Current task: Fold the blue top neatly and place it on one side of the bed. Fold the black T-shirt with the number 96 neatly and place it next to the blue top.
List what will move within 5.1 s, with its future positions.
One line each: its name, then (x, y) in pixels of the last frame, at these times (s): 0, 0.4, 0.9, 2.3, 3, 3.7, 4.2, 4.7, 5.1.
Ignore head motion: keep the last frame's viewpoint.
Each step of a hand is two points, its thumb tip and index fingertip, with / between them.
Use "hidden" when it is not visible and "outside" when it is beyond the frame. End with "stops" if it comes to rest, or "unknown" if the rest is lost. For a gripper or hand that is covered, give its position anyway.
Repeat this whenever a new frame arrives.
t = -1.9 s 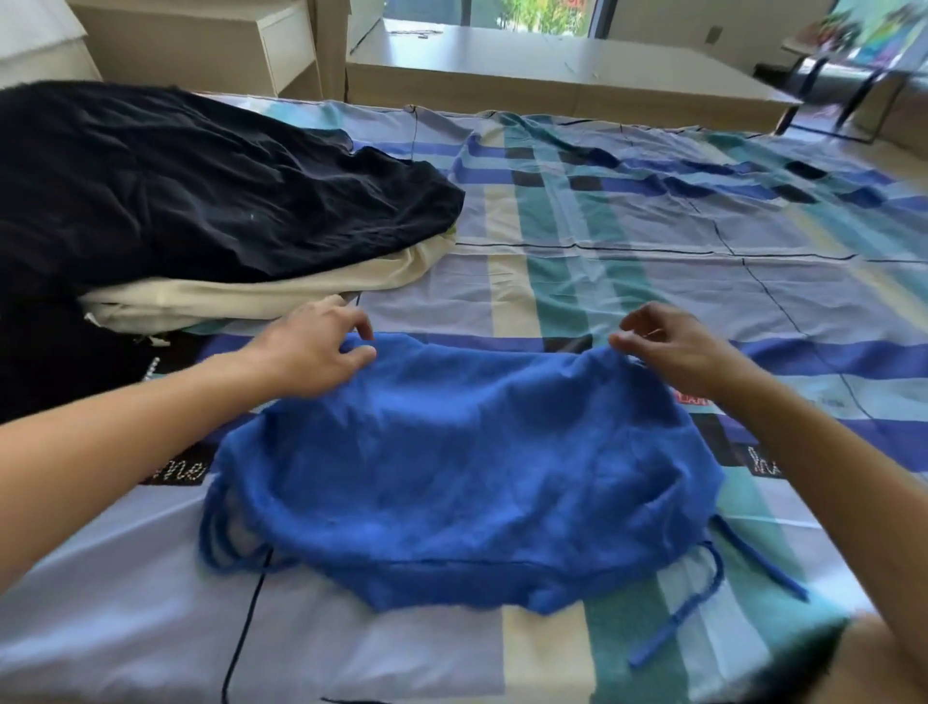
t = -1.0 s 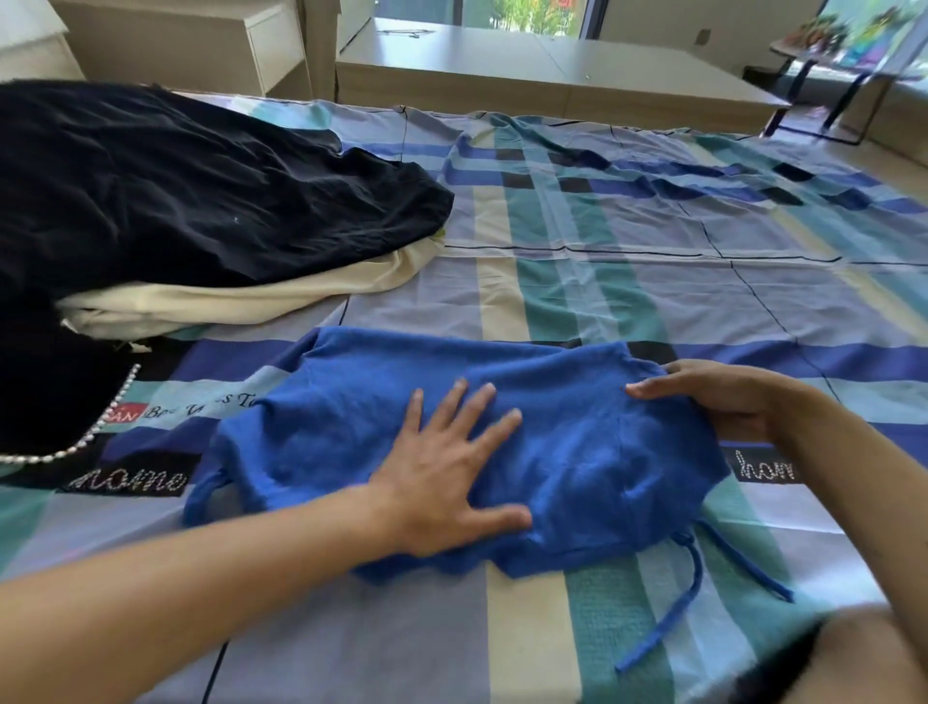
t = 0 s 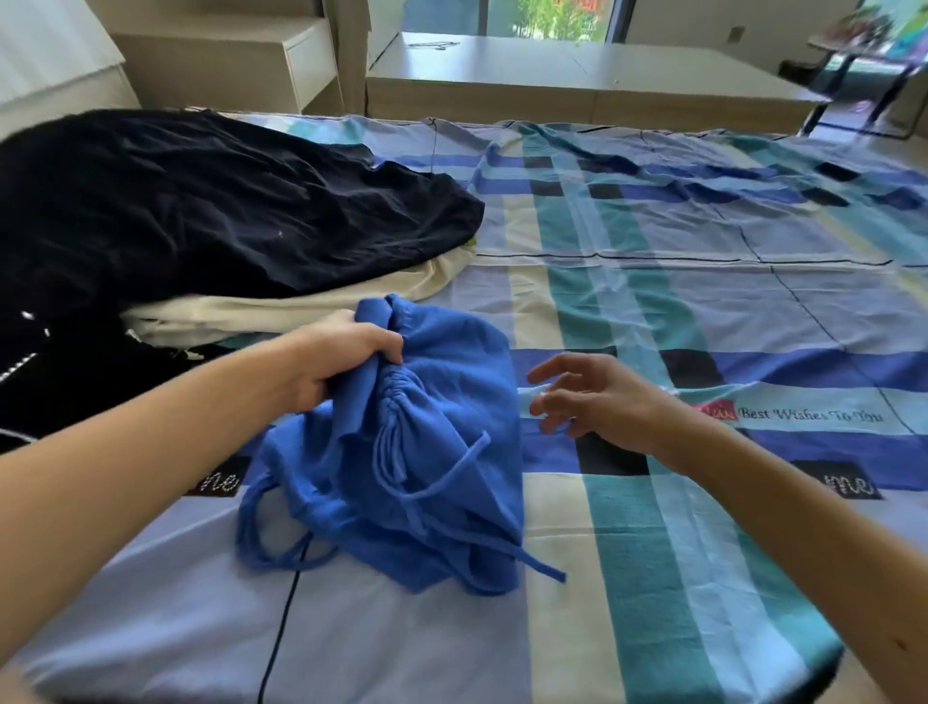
blue drawstring top: (418, 443) (399, 455) (388, 451) outside outside outside (922, 415) stops
left hand: (398, 364)/(410, 352) (388, 382)/(344, 314) (389, 411)/(367, 376) outside outside outside (617, 344)/(586, 294) (367, 332)/(354, 308) (236, 308)/(222, 274)
right hand: (534, 400)/(530, 389) (475, 461)/(470, 377) (447, 420)/(459, 359) outside outside outside (736, 317)/(753, 278) (500, 346)/(498, 291) (509, 363)/(495, 317)

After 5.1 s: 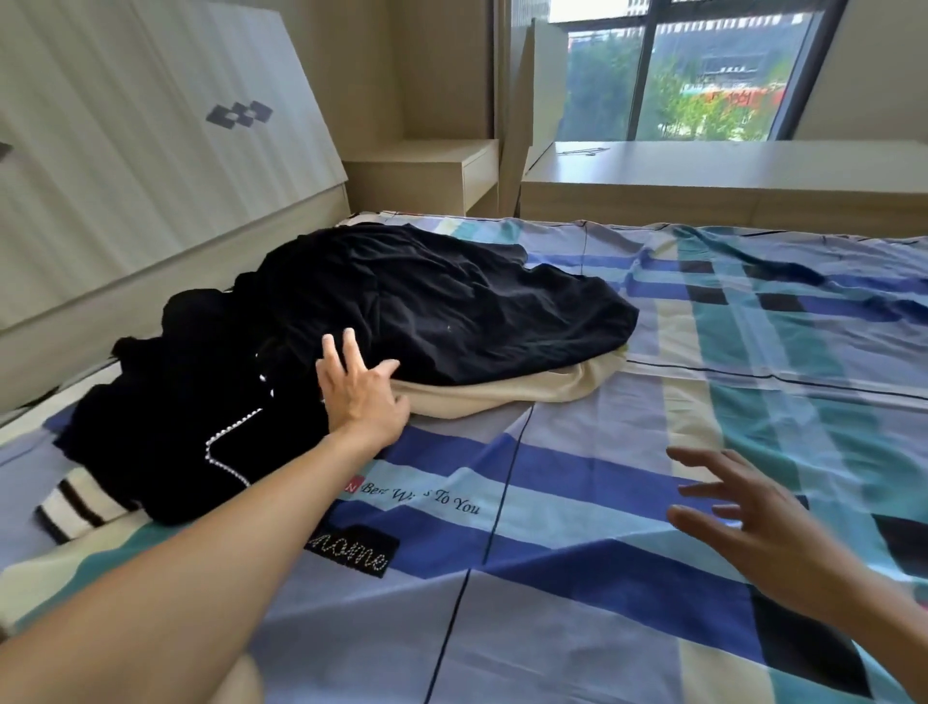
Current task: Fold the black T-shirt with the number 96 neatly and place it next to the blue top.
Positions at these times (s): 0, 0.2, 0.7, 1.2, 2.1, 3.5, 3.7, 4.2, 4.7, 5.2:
black number 96 T-shirt: (464, 316) (464, 316) (497, 319) (574, 391) (660, 448) (707, 509) (700, 534) (690, 590) (701, 447) (657, 506)
left hand: (403, 392)/(397, 360) (372, 381)/(356, 352) (524, 380)/(534, 357) (656, 501)/(649, 432) (556, 293)/(611, 309) (574, 484)/(590, 485) (604, 500)/(611, 505) (685, 494)/(692, 498) (503, 392)/(545, 379) (468, 449)/(472, 376)
right hand: (689, 516)/(666, 452) (691, 519)/(665, 455) (685, 535)/(658, 439) (714, 459)/(704, 438) (913, 447)/(895, 413) (822, 511)/(804, 450) (867, 457)/(901, 427) (735, 557)/(756, 505) outside outside

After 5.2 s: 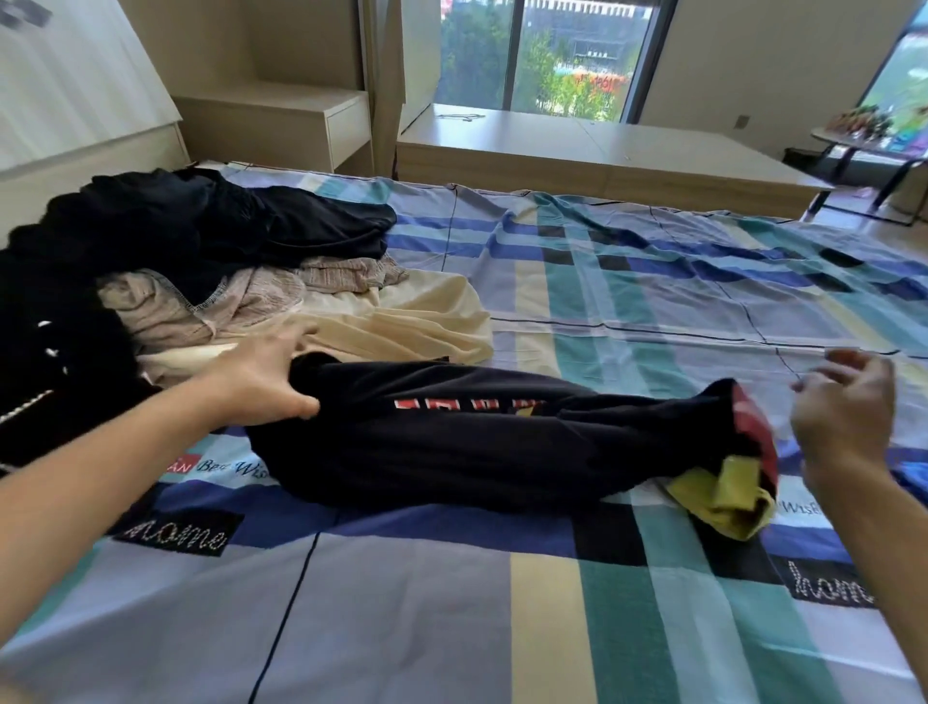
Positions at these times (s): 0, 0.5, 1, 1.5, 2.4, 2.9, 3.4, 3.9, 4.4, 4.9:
black number 96 T-shirt: (500, 443) (514, 463) (493, 446) (497, 449) (574, 450) (514, 396) (521, 462) (536, 447) (528, 453) (537, 451)
left hand: (316, 410)/(322, 336) (447, 440)/(439, 416) (450, 321)/(477, 347) (386, 328)/(365, 325) (488, 495)/(502, 403) (281, 313)/(315, 304) (547, 465)/(535, 402) (407, 329)/(454, 324) (430, 350)/(435, 353) (445, 313)/(434, 352)
right hand: (808, 377)/(819, 357) (518, 433)/(528, 461) (521, 439)/(539, 387) (632, 362)/(623, 373) (790, 308)/(749, 312) (798, 320)/(764, 323) (623, 342)/(586, 358) (731, 384)/(711, 340) (701, 405)/(677, 401) (713, 368)/(711, 370)

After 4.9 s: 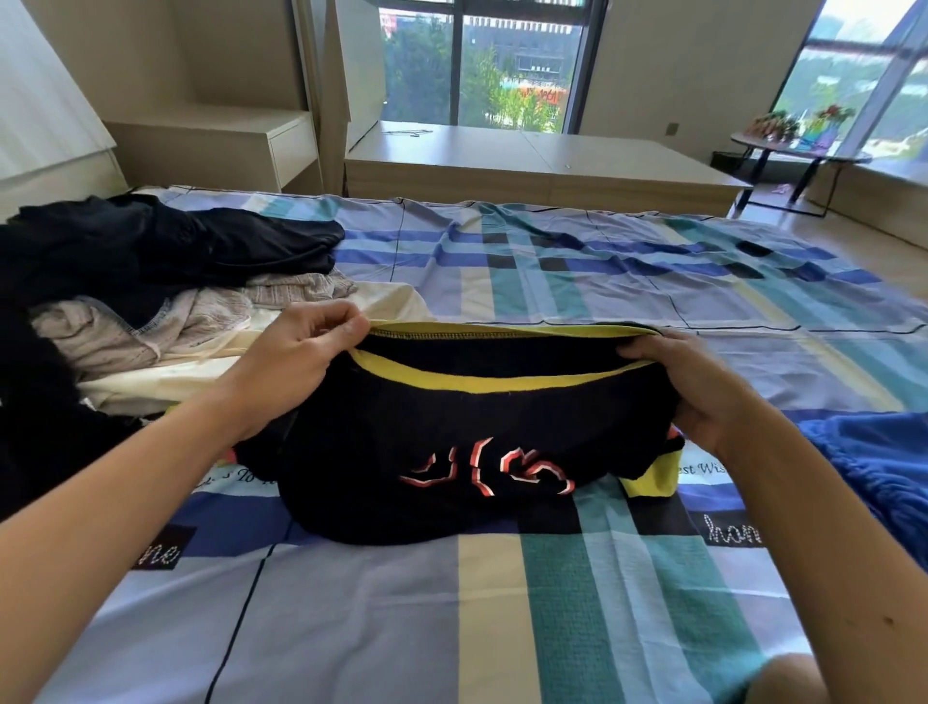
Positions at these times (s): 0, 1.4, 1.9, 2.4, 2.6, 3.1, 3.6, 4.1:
black number 96 T-shirt: (471, 435) outside outside outside outside outside outside outside
left hand: (373, 316)/(366, 352) outside unknown
right hand: (616, 348)/(612, 349) outside outside unknown

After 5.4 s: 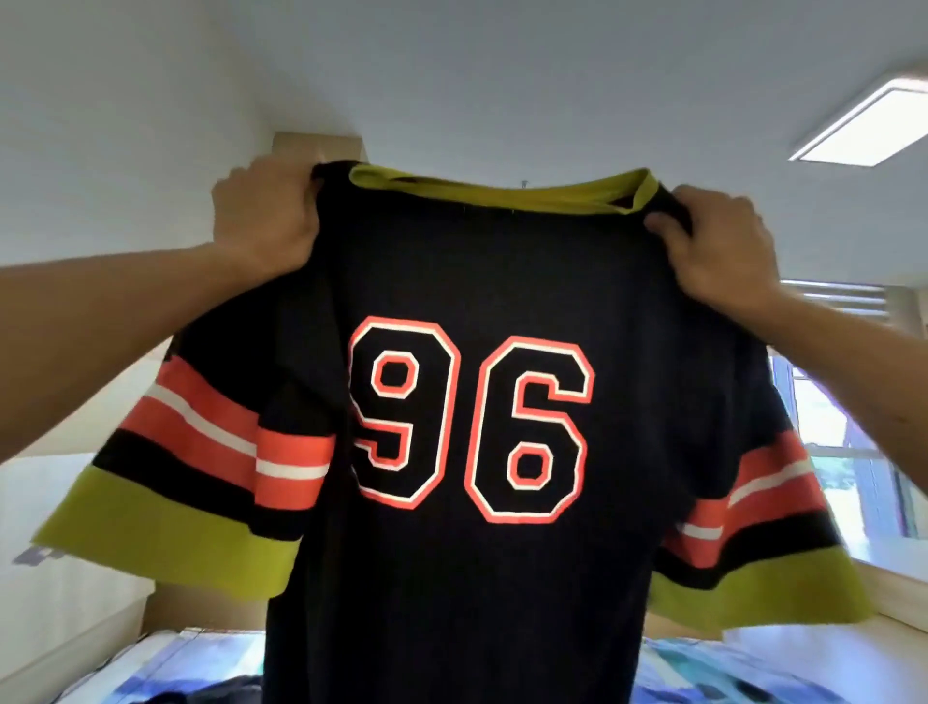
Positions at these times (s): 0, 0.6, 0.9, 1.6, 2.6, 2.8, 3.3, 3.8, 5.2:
black number 96 T-shirt: (471, 443) outside outside outside outside outside outside outside outside
left hand: (311, 175)/(309, 173) (366, 570)/(349, 582) outside outside outside outside outside outside outside
right hand: (651, 212)/(667, 229) (589, 608)/(591, 618) outside outside outside outside outside outside outside

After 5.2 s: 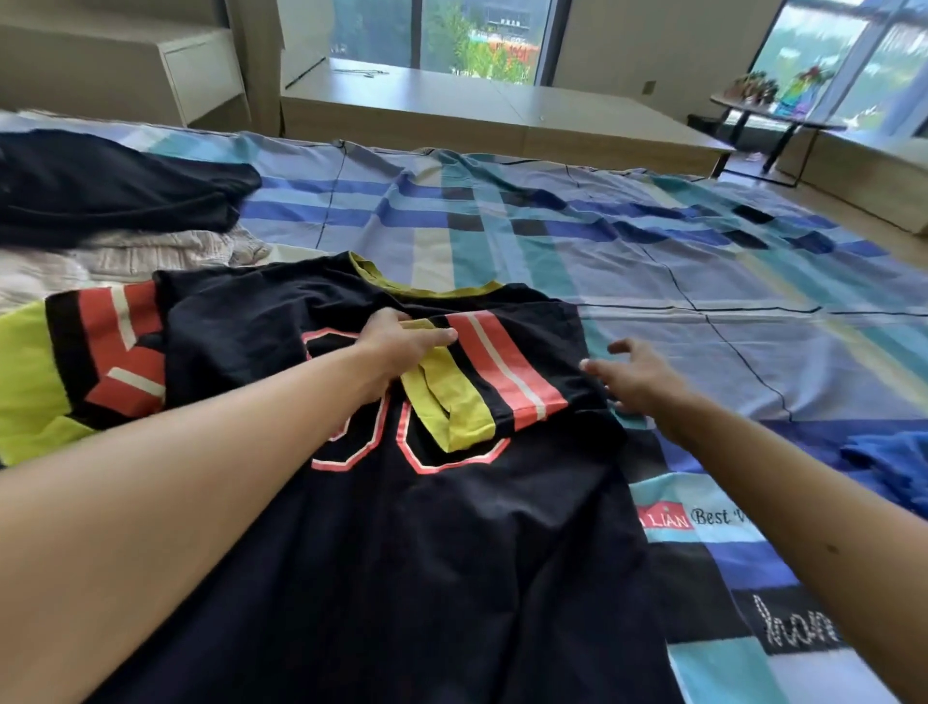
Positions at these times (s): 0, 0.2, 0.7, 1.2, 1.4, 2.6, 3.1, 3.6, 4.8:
black number 96 T-shirt: (406, 486) (407, 489) (389, 484) (359, 466) (354, 462) (347, 456) (312, 463) (367, 480) (406, 405)
left hand: (468, 334)/(421, 332) (441, 356)/(417, 329) (150, 313)/(93, 286) (36, 293)/(37, 308) outside outside (6, 253)/(3, 108) (271, 391)/(285, 342) (311, 170)/(307, 146)
right hand: (574, 362)/(601, 351) (559, 368)/(586, 355) (431, 344)/(465, 278) (202, 374)/(230, 311) (190, 337)/(219, 293) (172, 349)/(221, 298) (117, 218)/(160, 241) (319, 384)/(352, 358) (476, 204)/(500, 198)

